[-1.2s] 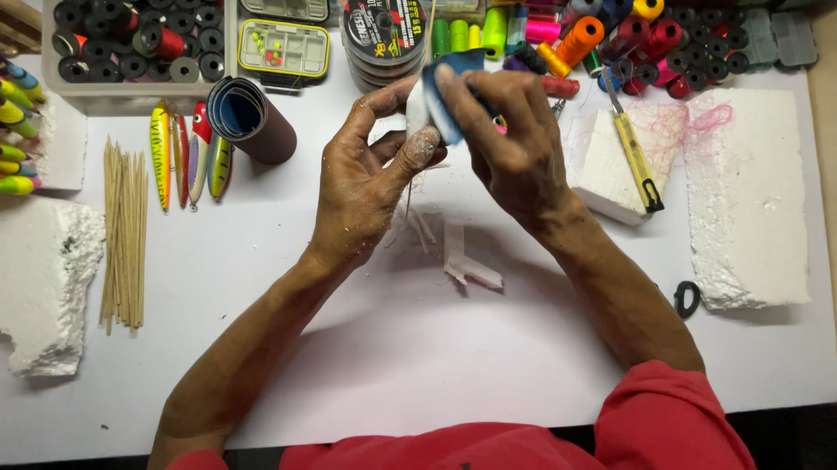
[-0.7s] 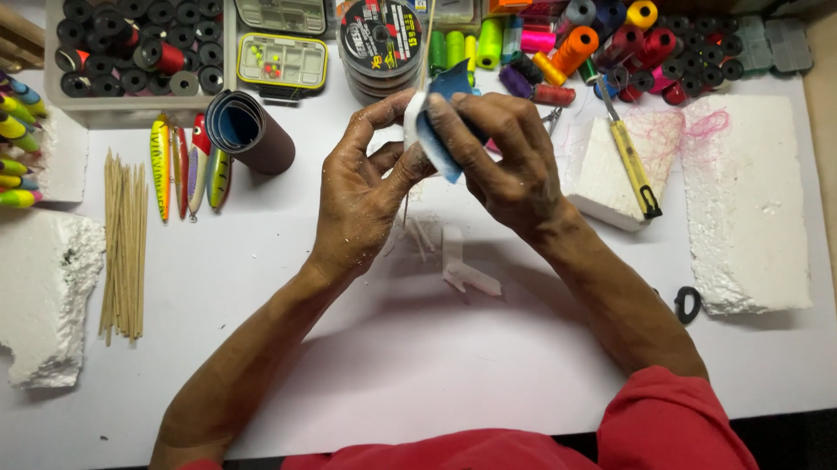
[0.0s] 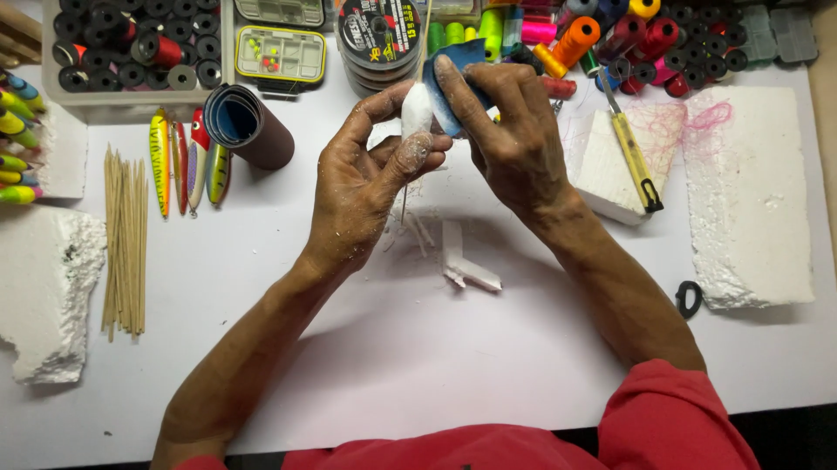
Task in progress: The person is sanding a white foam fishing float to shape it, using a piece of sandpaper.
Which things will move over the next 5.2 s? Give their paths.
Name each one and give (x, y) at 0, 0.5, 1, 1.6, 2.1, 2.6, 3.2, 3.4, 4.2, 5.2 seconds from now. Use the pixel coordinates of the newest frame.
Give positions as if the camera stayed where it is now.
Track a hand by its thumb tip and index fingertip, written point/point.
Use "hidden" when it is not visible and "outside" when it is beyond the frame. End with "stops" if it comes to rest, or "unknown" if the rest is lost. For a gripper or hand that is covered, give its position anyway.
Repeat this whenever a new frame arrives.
white foam float on a wooden skewer: (416, 114) (412, 117) (414, 115) (410, 116) (410, 109) (436, 134) (450, 125) (464, 113) (468, 113) (473, 111)
blue-backed sandpaper piece: (456, 86) (441, 111) (458, 108) (450, 116) (438, 146) (429, 194) stops
left hand: (426, 139)/(416, 89) (422, 139)/(412, 88) (429, 138)/(417, 90) (426, 137)/(409, 87) (421, 136)/(399, 76) (441, 154)/(436, 123) (441, 153)/(433, 121) (424, 137)/(419, 119) (431, 142)/(437, 131) (420, 148)/(427, 172)
right hand: (459, 91)/(443, 61) (454, 122)/(432, 94) (462, 114)/(447, 89) (451, 127)/(436, 103) (452, 156)/(430, 123) (460, 119)/(448, 104) (488, 102)/(461, 92) (506, 76)/(478, 81) (510, 73)/(481, 78) (513, 69)/(484, 76)

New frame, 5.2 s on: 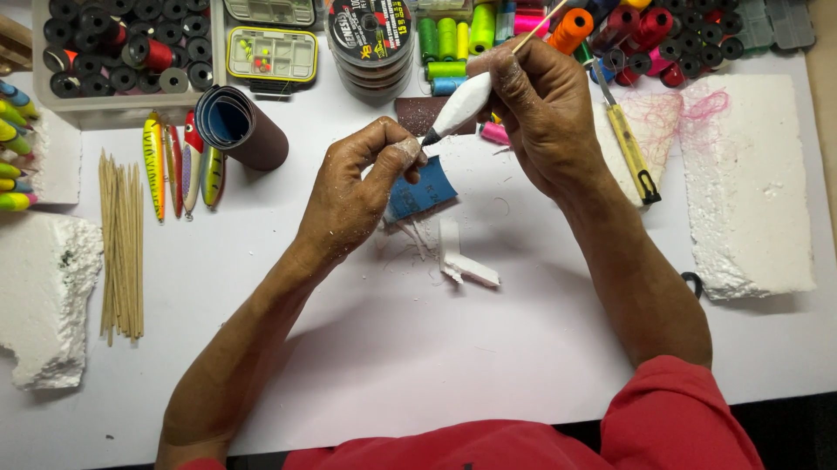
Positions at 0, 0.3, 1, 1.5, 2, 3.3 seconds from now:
white foam float on a wooden skewer: (462, 106) (456, 108) (447, 127) (432, 125) (420, 117) (436, 133)
left hand: (410, 144)/(418, 168) (402, 135)/(413, 164) (399, 120)/(451, 114) (417, 134)/(435, 105) (404, 125)/(422, 96) (414, 136)/(424, 90)
right hand: (500, 62)/(472, 70) (492, 61)/(466, 72) (469, 65)/(452, 84) (478, 49)/(442, 48) (462, 75)/(460, 53) (461, 91)/(428, 75)

